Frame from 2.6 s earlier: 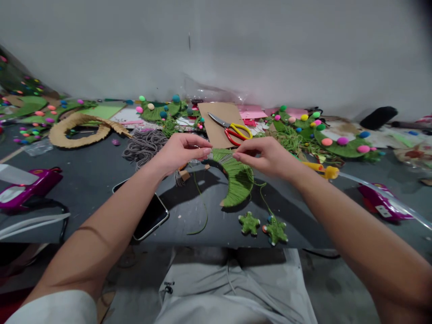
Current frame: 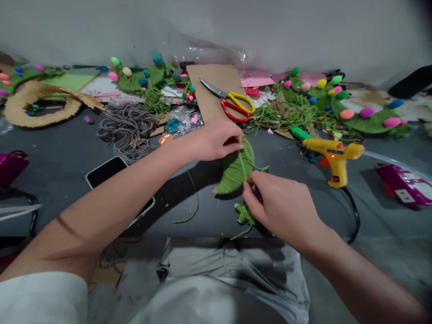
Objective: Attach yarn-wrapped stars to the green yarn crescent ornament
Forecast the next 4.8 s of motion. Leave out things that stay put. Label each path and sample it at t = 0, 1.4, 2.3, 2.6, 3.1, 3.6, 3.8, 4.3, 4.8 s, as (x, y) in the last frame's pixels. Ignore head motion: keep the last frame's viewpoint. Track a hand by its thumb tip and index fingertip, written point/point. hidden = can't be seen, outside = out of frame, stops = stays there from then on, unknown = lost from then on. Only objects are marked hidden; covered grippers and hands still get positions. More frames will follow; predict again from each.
yellow hot glue gun: (333, 156) hidden (354, 143) (319, 151) (295, 156) (282, 153) (281, 154) (284, 159) (288, 166)

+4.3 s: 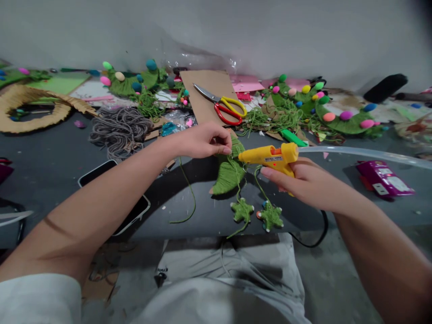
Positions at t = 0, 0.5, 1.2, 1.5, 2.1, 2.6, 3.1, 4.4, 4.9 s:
yellow hot glue gun: (274, 158) (278, 165) (341, 170) (361, 171) (351, 170) stops
green yarn strand: (238, 184) (238, 184) (239, 184) (238, 183) (239, 184) (239, 185) (246, 175) (239, 179) (239, 179)
left hand: (231, 153)/(225, 154) (231, 152)/(225, 153) (232, 150)/(226, 153) (233, 150)/(228, 152) (234, 150)/(228, 152) (237, 151)/(231, 152) (245, 147)/(234, 147) (234, 151)/(227, 153) (233, 151)/(227, 153)
right hand: (261, 170)/(288, 189) (262, 179)/(283, 195) unknown

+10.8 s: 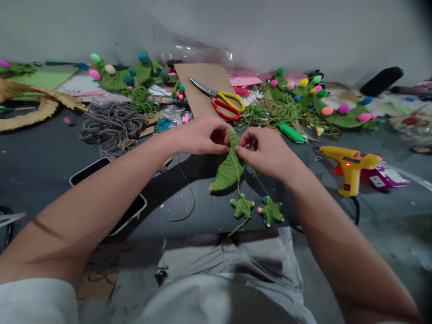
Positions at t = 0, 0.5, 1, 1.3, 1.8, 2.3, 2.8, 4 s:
left hand: (226, 152)/(223, 148) (226, 152)/(224, 149) (225, 155)/(223, 151) (225, 156)/(223, 151) (226, 157)/(224, 152) (221, 151)/(221, 150) (220, 150)/(222, 150) (229, 162)/(224, 154)
right hand: (240, 149)/(241, 149) (238, 151)/(239, 150) (238, 153)/(240, 152) (240, 154)/(242, 152) (239, 157)/(242, 154) (237, 157)/(242, 154) (236, 157)/(242, 155) (239, 161)/(245, 158)

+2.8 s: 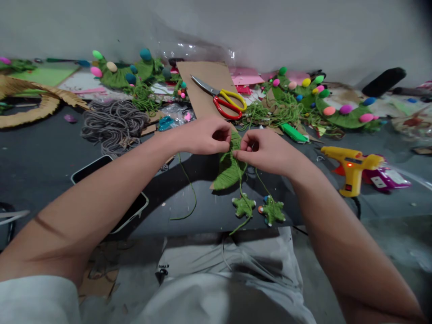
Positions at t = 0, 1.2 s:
left hand: (222, 149)/(224, 149) (231, 161)/(226, 153)

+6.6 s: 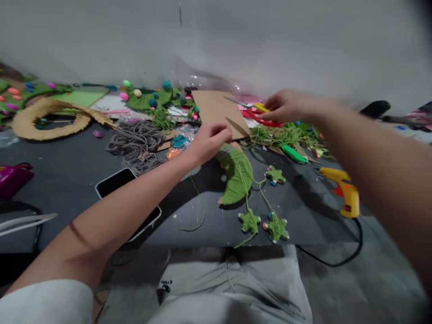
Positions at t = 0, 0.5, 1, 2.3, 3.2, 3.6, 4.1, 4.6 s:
red and yellow handled scissors: (254, 110) (232, 118) stops
left hand: (231, 135)/(228, 143) (203, 166)/(203, 170) (204, 169)/(206, 171) (230, 192)/(244, 177) (232, 222)/(235, 222) (246, 231)/(243, 208) (244, 233)/(242, 215) (246, 237)/(246, 212)
right hand: (259, 115)/(264, 117) (234, 123)/(238, 120) (245, 198)/(259, 197) (250, 199)/(252, 203) (273, 177)/(269, 178) (262, 231)/(257, 222) (251, 201)/(253, 207) (251, 188)/(255, 195)

